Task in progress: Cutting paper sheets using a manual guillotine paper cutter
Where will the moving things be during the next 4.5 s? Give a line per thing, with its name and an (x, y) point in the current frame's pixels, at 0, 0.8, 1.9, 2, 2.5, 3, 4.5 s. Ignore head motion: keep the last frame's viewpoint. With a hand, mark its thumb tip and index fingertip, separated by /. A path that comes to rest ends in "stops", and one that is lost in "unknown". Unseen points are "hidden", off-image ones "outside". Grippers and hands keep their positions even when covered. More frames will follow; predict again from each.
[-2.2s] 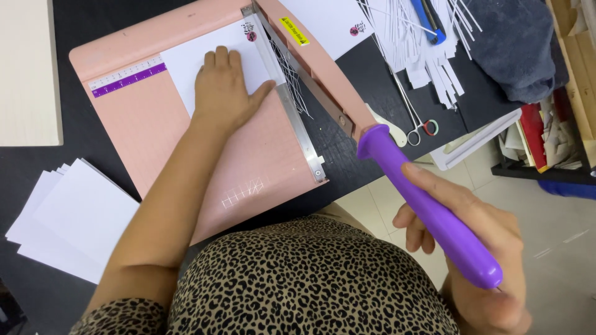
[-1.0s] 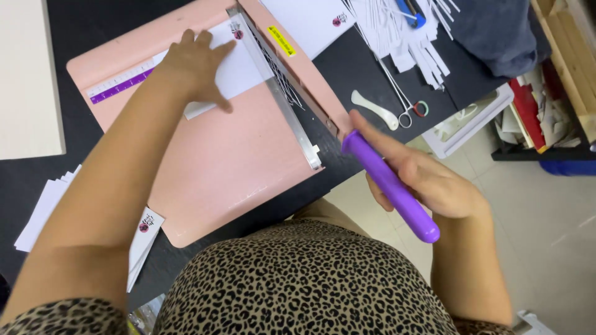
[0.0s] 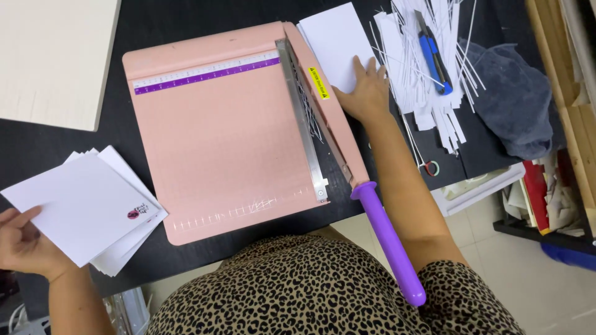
pink cutter blade arm with purple handle: (355, 167) (355, 167) (360, 174) (361, 174) (366, 178) (363, 177) (330, 167)
white paper sheet with red logo: (340, 47) (340, 156) (250, 114) (254, 111) (259, 110) (258, 109) (269, 108)
left hand: (34, 213)/(38, 207) (207, 191)/(203, 175) (265, 149)/(255, 95) (270, 146)/(257, 93) (273, 145)/(260, 90) (274, 144)/(259, 89) (304, 135)/(285, 66)
right hand: (329, 87)/(359, 56) (366, 191)/(362, 170) (447, 287)/(449, 249) (458, 282)/(451, 247) (462, 306)/(446, 268) (458, 303)/(443, 267) (341, 240)/(337, 234)

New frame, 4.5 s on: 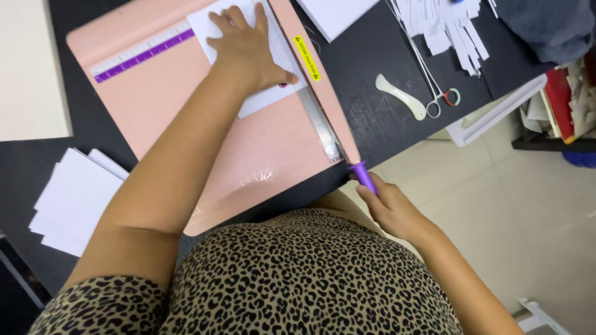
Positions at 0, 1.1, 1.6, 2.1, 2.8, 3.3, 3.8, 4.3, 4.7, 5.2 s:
pink cutter blade arm with purple handle: (331, 110) (364, 122) (359, 129) (348, 118) (365, 122) stops
white paper sheet with red logo: (248, 56) (152, 97) (191, 202) hidden outside outside outside (59, 239) (66, 213) (30, 276)
white paper sheet with red logo: (335, 14) (335, 14) (335, 14) (335, 14) (335, 14) outside outside outside outside (292, 129)
left hand: (295, 81)/outside (250, 134)/(214, 69) (214, 226)/(220, 192) (114, 135)/(116, 115) (19, 231)/outside (50, 224)/(31, 218) (70, 243)/(59, 252) (178, 228)/(145, 200) (161, 214)/(134, 189) (272, 135)/(223, 104)
right hand: (358, 186)/(352, 181) (468, 289)/(410, 168) (435, 237)/(389, 127) (407, 205)/(376, 94) (357, 20)/outside (378, 27)/outside (381, 25)/outside (370, 19)/outside (389, 18)/outside (341, 152)/(339, 138)

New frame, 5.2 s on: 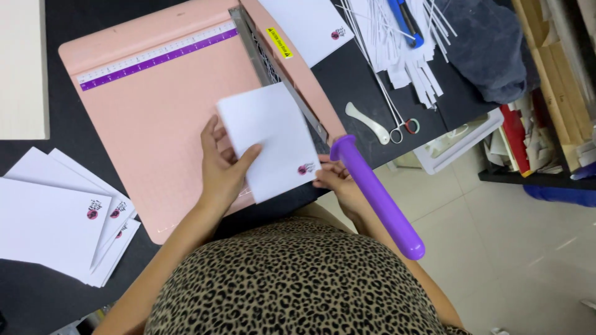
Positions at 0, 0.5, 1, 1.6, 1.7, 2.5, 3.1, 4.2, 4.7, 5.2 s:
pink cutter blade arm with purple handle: (333, 130) (333, 130) (345, 120) (341, 136) (342, 138) (345, 135) (345, 146) (317, 147) (338, 160) (337, 152)
white paper sheet with red logo: (270, 141) (209, 144) (199, 101) (201, 87) (209, 87) (221, 83) (226, 90) (234, 95) (224, 104) (197, 164)
left hand: (253, 150)/(209, 118) (231, 163)/(212, 124) (239, 138)/(214, 86) (244, 126)/(216, 70) (248, 127)/(220, 71) (253, 125)/(228, 70) (265, 119)/(235, 54) (277, 115)/(243, 55) (253, 152)/(237, 89) (224, 245)/(217, 187)
right hand: (319, 171)/(318, 158) (352, 225)/(419, 179) (466, 218)/(479, 219) (440, 237)/(458, 236) (438, 245)/(474, 234) (434, 246)/(459, 234) (421, 246)/(411, 216) (355, 222)/(338, 216) (426, 247)/(363, 182) (318, 82)/(332, 44)

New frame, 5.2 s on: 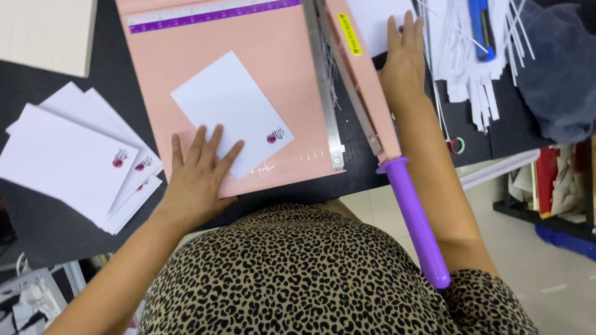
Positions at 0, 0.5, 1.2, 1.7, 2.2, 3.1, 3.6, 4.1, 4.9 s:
pink cutter blade arm with purple handle: (386, 145) (386, 145) (386, 145) (386, 145) (386, 145) (425, 147) (427, 152) (422, 152) (416, 145)
white paper sheet with red logo: (233, 114) (77, 139) outside (20, 180) stops
white paper sheet with red logo: (386, 23) outside (355, 112) (258, 123) (278, 109) (284, 65) (290, 51) stops
left hand: (235, 204)/(241, 144) (106, 123)/(124, 134) (13, 163)/(25, 165) (105, 179)/(112, 160) (285, 156)/(281, 84) (268, 130)/(272, 62) (275, 118)/(275, 49) (276, 119)/(275, 50) (280, 116)/(278, 48)
right hand: (367, 59)/(393, 19) (373, 41)/(382, 11) (377, 133)/(376, 104) (254, 173)/(241, 151) (352, 219)/(382, 212) (494, 313)/(534, 316) (490, 312)/(538, 317) (487, 316)/(527, 320) (486, 306)/(501, 282)

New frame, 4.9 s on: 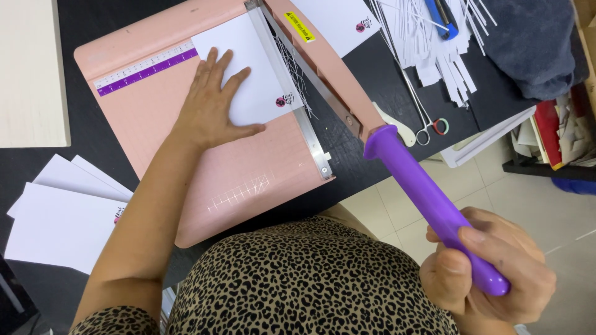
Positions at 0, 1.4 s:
pink cutter blade arm with purple handle: (371, 127) (334, 122)
left hand: (263, 128)/(249, 69) (297, 100)/(269, 26)
right hand: (458, 253)/(470, 231) (359, 187)/(350, 200)

